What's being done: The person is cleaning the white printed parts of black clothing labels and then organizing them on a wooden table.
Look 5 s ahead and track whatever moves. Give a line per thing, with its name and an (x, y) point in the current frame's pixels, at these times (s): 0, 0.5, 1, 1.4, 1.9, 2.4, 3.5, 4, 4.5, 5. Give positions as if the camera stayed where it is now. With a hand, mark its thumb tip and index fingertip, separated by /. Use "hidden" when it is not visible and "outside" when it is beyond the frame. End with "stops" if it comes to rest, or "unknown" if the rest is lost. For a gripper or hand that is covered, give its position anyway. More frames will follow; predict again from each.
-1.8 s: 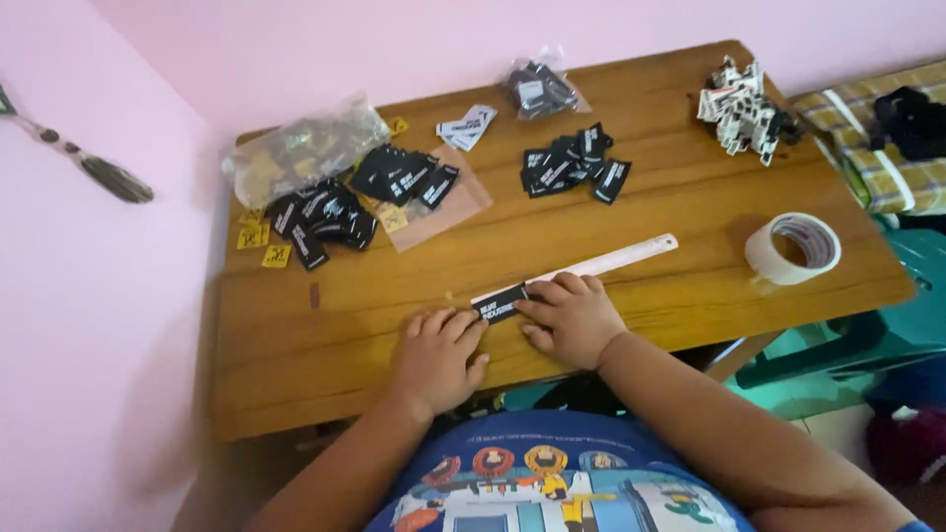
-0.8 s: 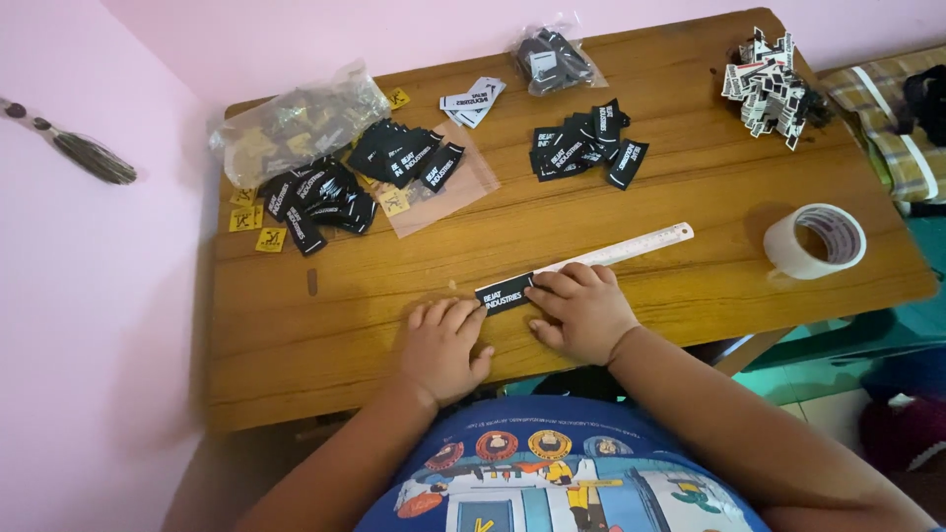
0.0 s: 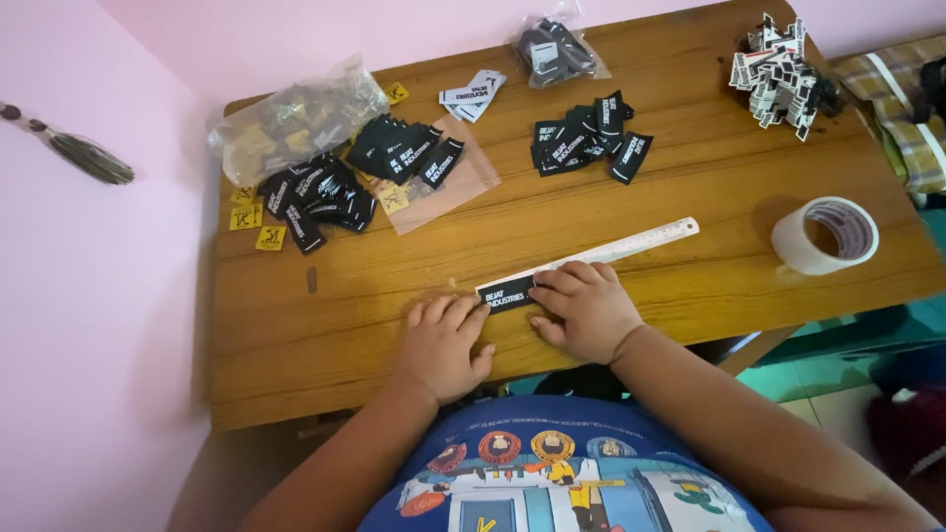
right hand: (534, 323)/(533, 293) (536, 315)/(540, 292) (536, 314)/(539, 282) stops

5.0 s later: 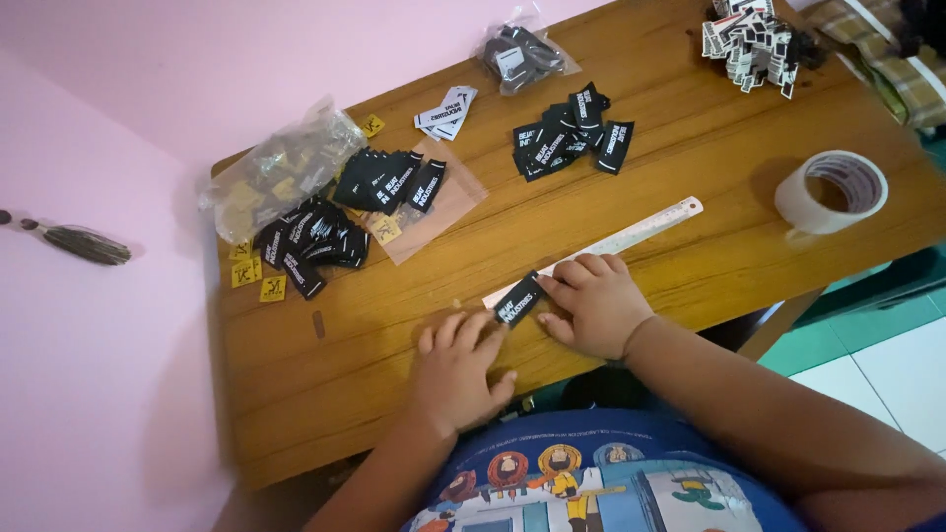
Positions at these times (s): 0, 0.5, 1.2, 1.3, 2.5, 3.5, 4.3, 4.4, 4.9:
black clothing label with white print: (517, 301) (507, 318) (509, 320) (510, 320) (505, 317) (508, 316) (504, 323) (502, 336) (485, 246)
left hand: (511, 377)/(504, 326) (525, 404)/(532, 346) (511, 367)/(498, 326) (511, 370)/(500, 328) (511, 367)/(502, 313) (511, 365)/(502, 313) (509, 350)/(502, 318) (510, 347)/(502, 331) (465, 240)/(465, 238)
right hand: (543, 318)/(544, 283) (536, 352)/(523, 307) (538, 348)/(523, 314) (539, 347)/(523, 316) (535, 345)/(520, 305) (532, 344)/(522, 298) (516, 323)/(517, 317) (517, 330)/(521, 326) (478, 236)/(474, 232)

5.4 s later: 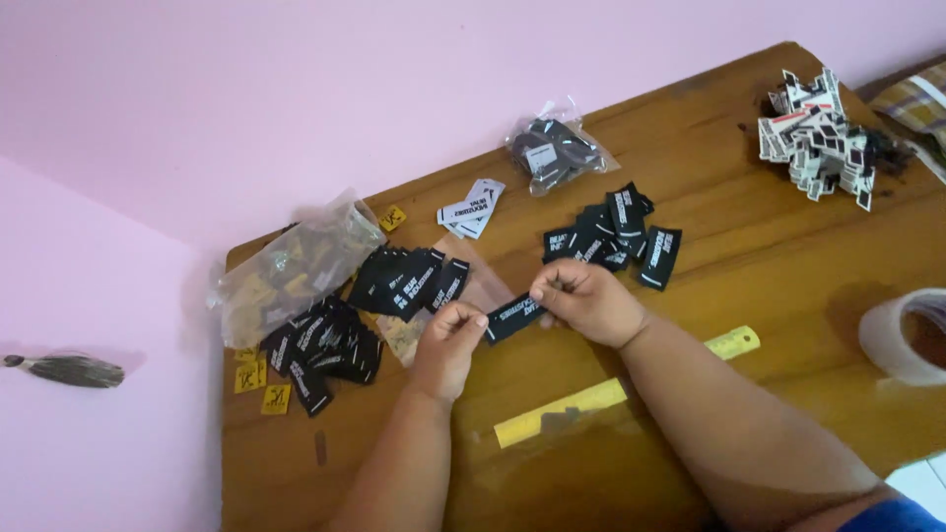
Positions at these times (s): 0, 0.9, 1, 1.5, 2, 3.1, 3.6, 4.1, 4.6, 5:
black clothing label with white print: (513, 316) (521, 351) (522, 351) (512, 334) (523, 347) (523, 330) (511, 345) (525, 330) (518, 327) (511, 322)
left hand: (482, 323)/(484, 326) (518, 326)/(516, 320) (511, 321)/(516, 324) (486, 309)/(496, 318) (511, 319)/(516, 315) (512, 329)/(514, 326) (511, 325)/(512, 328) (513, 324)/(512, 318) (513, 336)/(512, 324) (485, 312)/(488, 314)
right hand: (537, 291)/(533, 291) (516, 326)/(510, 327) (518, 325)/(509, 326) (519, 319)/(513, 313) (512, 331)/(506, 333) (522, 316)/(520, 314) (512, 330)/(532, 343) (521, 312)/(517, 311) (518, 321)/(513, 320) (525, 316)/(527, 319)

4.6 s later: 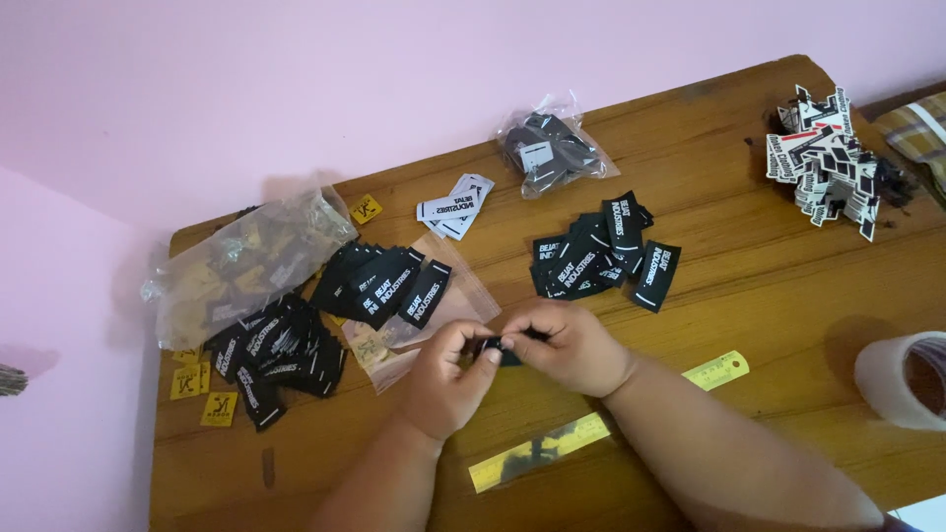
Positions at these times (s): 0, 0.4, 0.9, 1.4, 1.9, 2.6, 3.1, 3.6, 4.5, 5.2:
black clothing label with white print: (501, 350) (494, 344) (497, 329) (503, 368) (500, 336) (493, 339) (499, 358) (496, 372) (486, 320) (557, 229)
left hand: (496, 359)/(494, 344) (463, 332)/(467, 333) (467, 338)/(468, 334) (481, 337)/(491, 348) (470, 338)/(475, 332) (458, 331)/(464, 327) (484, 342)/(489, 343) (488, 342)/(495, 346) (462, 328)/(453, 318) (438, 332)/(417, 301)
right hand: (501, 344)/(496, 343) (510, 337)/(513, 342) (518, 319)/(510, 315) (497, 352)/(488, 346) (507, 337)/(500, 336) (515, 326)/(508, 324) (501, 334)/(497, 331) (499, 350)/(493, 351) (499, 355)/(484, 336) (515, 458)/(513, 417)

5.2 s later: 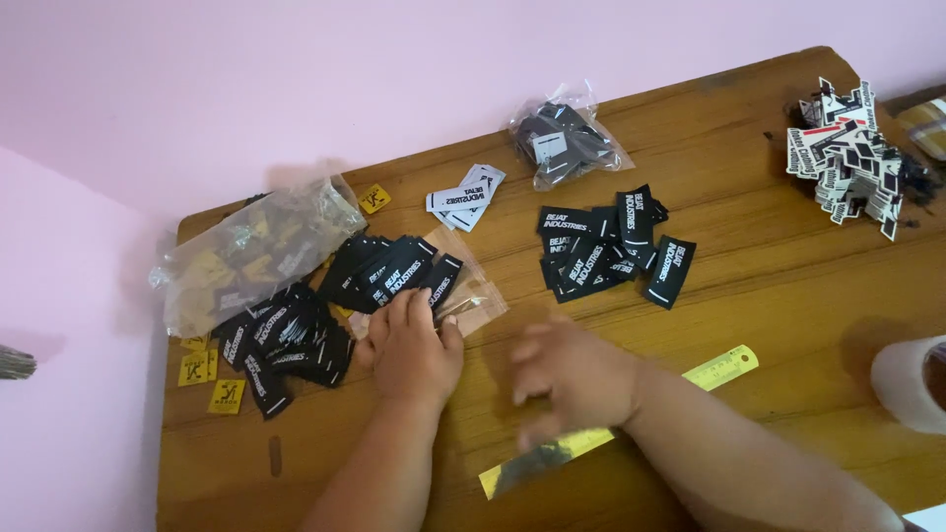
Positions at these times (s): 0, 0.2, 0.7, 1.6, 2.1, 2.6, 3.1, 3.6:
metal ruler: (608, 432) (620, 418) (605, 396) (614, 402) stops
black clothing label with white print: (440, 279) (447, 287) (445, 288) (505, 319) (507, 385) (506, 376) stops
left hand: (447, 325)/(426, 293) (444, 324)/(437, 302) (443, 316)/(436, 303) (470, 327)/(480, 326) (492, 398)/(486, 395) (484, 381)/(489, 381) (482, 388)/(489, 377) (479, 388)/(496, 379)
right hand: (524, 454)/(522, 412) (545, 461)/(517, 409) (516, 401)/(508, 378) (522, 337)/(542, 273) (534, 385)/(527, 386) (526, 392)/(527, 384) (530, 384)/(513, 375) (544, 390)/(514, 369)

